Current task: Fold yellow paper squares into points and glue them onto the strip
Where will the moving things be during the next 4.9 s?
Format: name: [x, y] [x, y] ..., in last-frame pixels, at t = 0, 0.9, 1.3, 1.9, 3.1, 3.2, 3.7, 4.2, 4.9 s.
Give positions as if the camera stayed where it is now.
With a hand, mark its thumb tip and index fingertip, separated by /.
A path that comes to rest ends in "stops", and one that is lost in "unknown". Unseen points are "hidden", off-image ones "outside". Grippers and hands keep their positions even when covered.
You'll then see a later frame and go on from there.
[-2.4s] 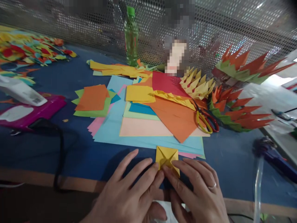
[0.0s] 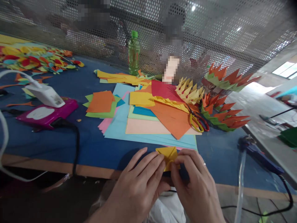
folded yellow paper square: [168, 158] [164, 154] stops
left hand: [165, 180]/[167, 165] [159, 175]/[161, 164] [159, 178]/[162, 164] [165, 185]/[162, 169] [164, 184]/[164, 165] [163, 182]/[164, 165] [156, 174]/[165, 165] [156, 174]/[162, 166] [164, 181]/[164, 167]
right hand: [177, 163]/[174, 167] [175, 161]/[166, 152] [173, 158]/[166, 160] [176, 163]/[167, 162] [182, 163]/[171, 160] [185, 166]/[172, 159] [179, 172]/[166, 164] [182, 171]/[169, 160] [181, 157]/[164, 153]

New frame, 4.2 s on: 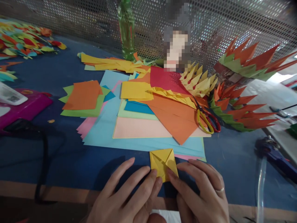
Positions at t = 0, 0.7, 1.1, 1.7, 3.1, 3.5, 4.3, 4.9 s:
folded yellow paper square: [164, 165] [163, 167] [163, 168] [165, 176] [166, 164] [165, 163] stops
left hand: [151, 195]/[160, 182] [161, 210]/[162, 186] [159, 211]/[162, 189] [156, 202]/[159, 185] [150, 190]/[160, 178] [149, 191]/[159, 179] [160, 197]/[164, 174] [158, 194]/[161, 176]
right hand: [184, 187]/[169, 174] [185, 172]/[162, 165] [181, 162]/[169, 164] [183, 175]/[175, 180] [173, 176]/[165, 177] [174, 173]/[165, 175] [181, 183]/[168, 179] [181, 181]/[168, 177]

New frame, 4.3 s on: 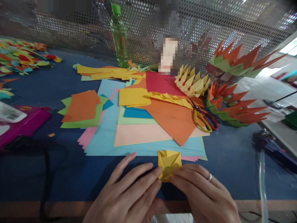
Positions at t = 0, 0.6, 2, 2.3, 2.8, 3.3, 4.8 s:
folded yellow paper square: [169, 165] [170, 164] [170, 165] [171, 167] [172, 174] stops
left hand: [166, 200]/[168, 176] [163, 198]/[165, 179] [170, 201]/[165, 180] [165, 201]/[166, 183] [160, 195]/[165, 181] [169, 211]/[175, 186] [170, 214]/[170, 197]
right hand: [185, 184]/[172, 181] [185, 182]/[172, 179] [180, 182]/[173, 175] [197, 182]/[180, 168] [193, 170]/[180, 170] [186, 184]/[180, 188] [190, 189]/[178, 190]

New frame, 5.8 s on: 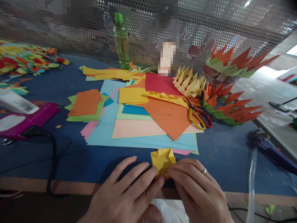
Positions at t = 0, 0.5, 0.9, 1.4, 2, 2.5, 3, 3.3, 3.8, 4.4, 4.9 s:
folded yellow paper square: [163, 163] [165, 162] [165, 162] [164, 164] [165, 165] [159, 172] [155, 175] [153, 167] [152, 164] stops
left hand: [160, 201]/[163, 177] [159, 199]/[162, 178] [154, 189]/[163, 177] [152, 204]/[159, 185] [155, 203]/[159, 183] [149, 172]/[157, 153] [137, 185]/[154, 184] [141, 174]/[145, 178] [140, 164]/[138, 173] [140, 163]/[135, 173] [140, 163]/[142, 153]
right hand: [178, 177]/[168, 174] [184, 181]/[169, 175] [180, 187]/[166, 176] [182, 177]/[170, 175] [186, 171]/[182, 156] [177, 171]/[173, 178] [170, 186]/[162, 189] [166, 174]/[165, 175] [162, 166]/[164, 159] [163, 163]/[165, 153] [163, 166]/[166, 149]

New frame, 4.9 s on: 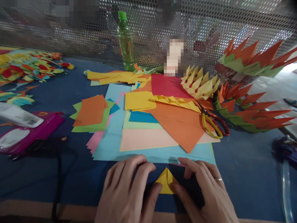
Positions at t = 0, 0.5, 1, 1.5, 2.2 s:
left hand: [152, 181]/[154, 170] [145, 184]/[158, 172] [149, 185]/[165, 172] [156, 183]/[167, 176] [158, 179]/[163, 186]
right hand: [177, 183]/[180, 164] [185, 184]/[173, 167] [185, 185]/[169, 169] [188, 185]/[175, 182] [177, 182]/[170, 184]

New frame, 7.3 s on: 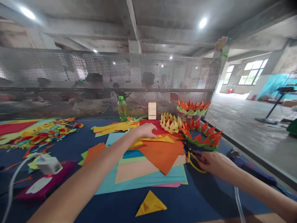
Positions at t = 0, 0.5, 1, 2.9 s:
yellow and red scissors: [196, 159] [201, 163] hidden [202, 163]
yellow paper strip with points: [157, 138] [159, 135] [160, 150] [164, 154]
dark blue glue gun: [253, 170] [253, 170] [253, 170] [242, 152]
left hand: [157, 137]/[157, 132] [158, 138]/[156, 135] [154, 154]/[152, 149] [166, 162]/[161, 159]
right hand: [198, 162]/[204, 163] [201, 160]/[207, 163] [173, 158]/[175, 156] [233, 156]/[234, 158]

